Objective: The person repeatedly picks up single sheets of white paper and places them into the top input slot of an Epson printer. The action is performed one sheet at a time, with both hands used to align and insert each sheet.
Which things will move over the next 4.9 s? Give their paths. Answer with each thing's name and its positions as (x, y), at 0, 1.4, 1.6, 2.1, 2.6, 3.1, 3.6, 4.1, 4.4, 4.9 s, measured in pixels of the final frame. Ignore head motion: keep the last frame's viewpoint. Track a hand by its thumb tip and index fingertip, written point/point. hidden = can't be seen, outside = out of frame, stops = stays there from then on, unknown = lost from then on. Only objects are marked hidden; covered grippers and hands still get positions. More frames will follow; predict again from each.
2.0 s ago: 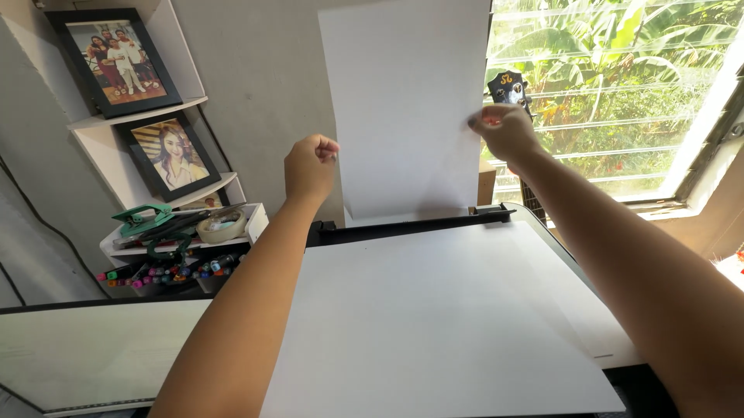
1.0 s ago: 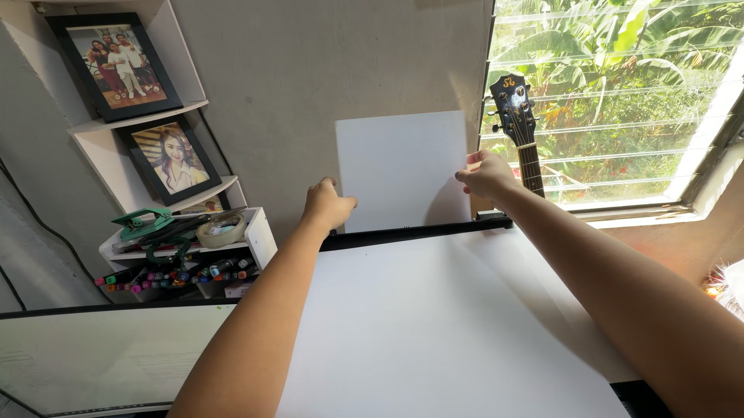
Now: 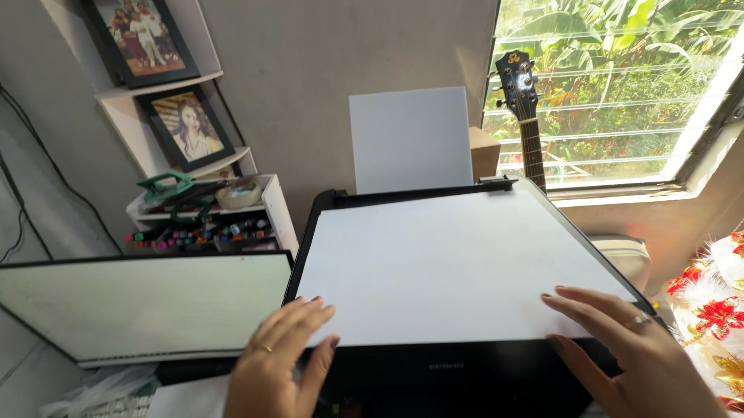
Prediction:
white paper sheet: (459, 269) (443, 285) (441, 285) (439, 299) (439, 333) (446, 331) outside outside outside outside
left hand: (332, 329)/(328, 301) (394, 349)/(400, 337) (396, 349)/(401, 338) (404, 353)/(406, 348) (394, 383)/(401, 385) (406, 362)/(402, 361) outside outside outside outside/(426, 366)
right hand: (550, 339)/(541, 294) (566, 345)/(569, 331) (550, 354)/(552, 323) (529, 350)/(515, 333) (539, 363)/(534, 362) (512, 359)/(516, 350) outside outside outside outside

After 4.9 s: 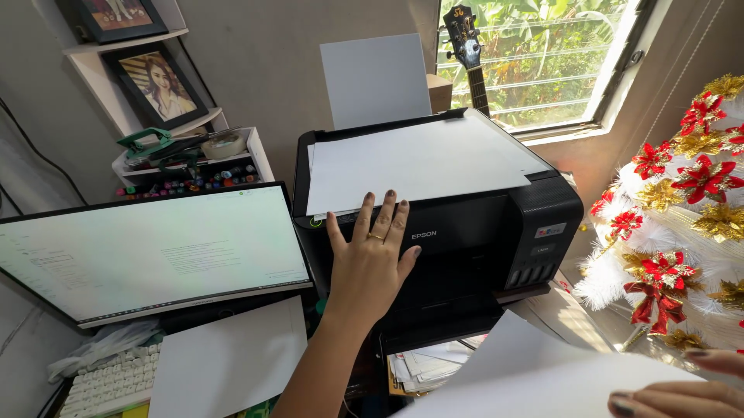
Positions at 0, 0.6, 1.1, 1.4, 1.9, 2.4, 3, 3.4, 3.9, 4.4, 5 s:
white paper sheet: (558, 383) (435, 246) (415, 85) (395, 30) (383, 43) (382, 69) (382, 79) stops
white paper sheet: (414, 166) (414, 166) (414, 166) (414, 166) (414, 166) (414, 166) (414, 166) (414, 166) (427, 91) (429, 83) (422, 95)
left hand: (419, 249)/(406, 206) (390, 242)/(363, 187) (366, 118)/(360, 95) (349, 72)/(346, 58) (337, 85)/(330, 81) (339, 108)/(326, 90) (340, 96)/(326, 85) (400, 190)/(394, 170) (401, 196)/(399, 189) (409, 188)/(417, 174) (433, 184)/(431, 182)
right hand: (613, 358)/(606, 343) (534, 232)/(524, 226) (473, 50)/(466, 38) (451, 21)/(449, 2) (426, 39)/(429, 26) (425, 67)/(433, 48) (428, 77)/(435, 59) (499, 196)/(495, 159) (502, 197)/(503, 171) (496, 192)/(488, 176) (503, 205)/(494, 194)

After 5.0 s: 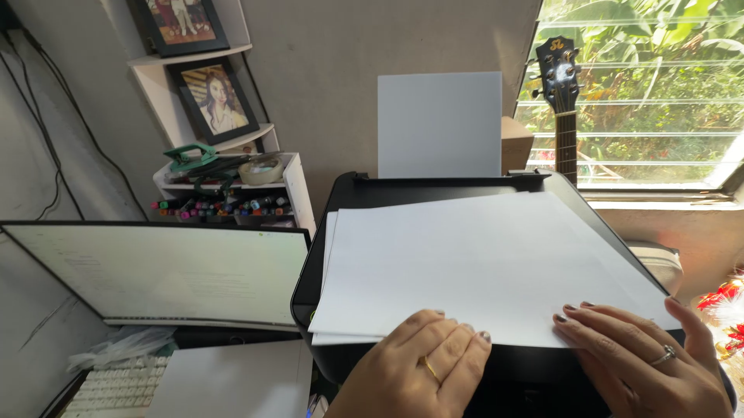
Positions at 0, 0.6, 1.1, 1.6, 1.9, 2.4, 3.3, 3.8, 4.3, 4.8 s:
white paper sheet: (477, 269) (483, 268) (484, 274) (495, 289) (499, 290) (502, 314) (446, 353) (426, 198) (454, 124) (440, 73)
left hand: (478, 352)/(475, 344) (470, 346)/(469, 337) (473, 361)/(468, 356) (432, 370)/(437, 352) (430, 378)/(439, 354) (439, 412)/(444, 397) (345, 371)/(339, 355) (301, 309)/(243, 250) (384, 186)/(382, 176) (375, 117)/(370, 116)
right hand: (582, 354)/(570, 335) (548, 365)/(535, 343) (521, 379)/(515, 347) (549, 374)/(542, 362) (528, 382)/(532, 348) (508, 390)/(500, 375) (547, 403)/(526, 364) (560, 205)/(553, 177) (542, 50)/(541, 52) (513, 59)/(517, 59)

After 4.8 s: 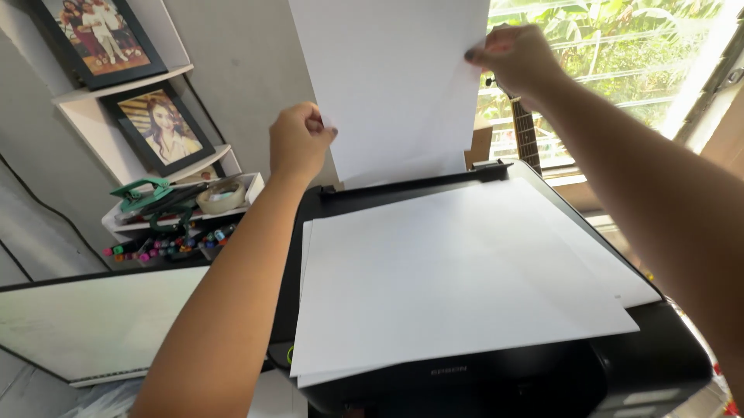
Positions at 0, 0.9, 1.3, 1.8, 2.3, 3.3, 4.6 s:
white paper sheet: (395, 81) (396, 128) (402, 131) (401, 146) stops
white paper sheet: (453, 279) (453, 279) (453, 279) (453, 279) (453, 279) (461, 283) (481, 313)
left hand: (333, 133)/(328, 132) (347, 180)/(337, 162) (344, 179)/(337, 176) (356, 178)/(353, 163) (347, 400)/(353, 372) (386, 417)/(389, 408) outside/(279, 356)
right hand: (468, 59)/(472, 59) (461, 127)/(468, 124) (467, 154)/(465, 156) (441, 151)/(443, 138) (485, 384)/(472, 332) (517, 386)/(509, 363) (566, 388)/(559, 389)

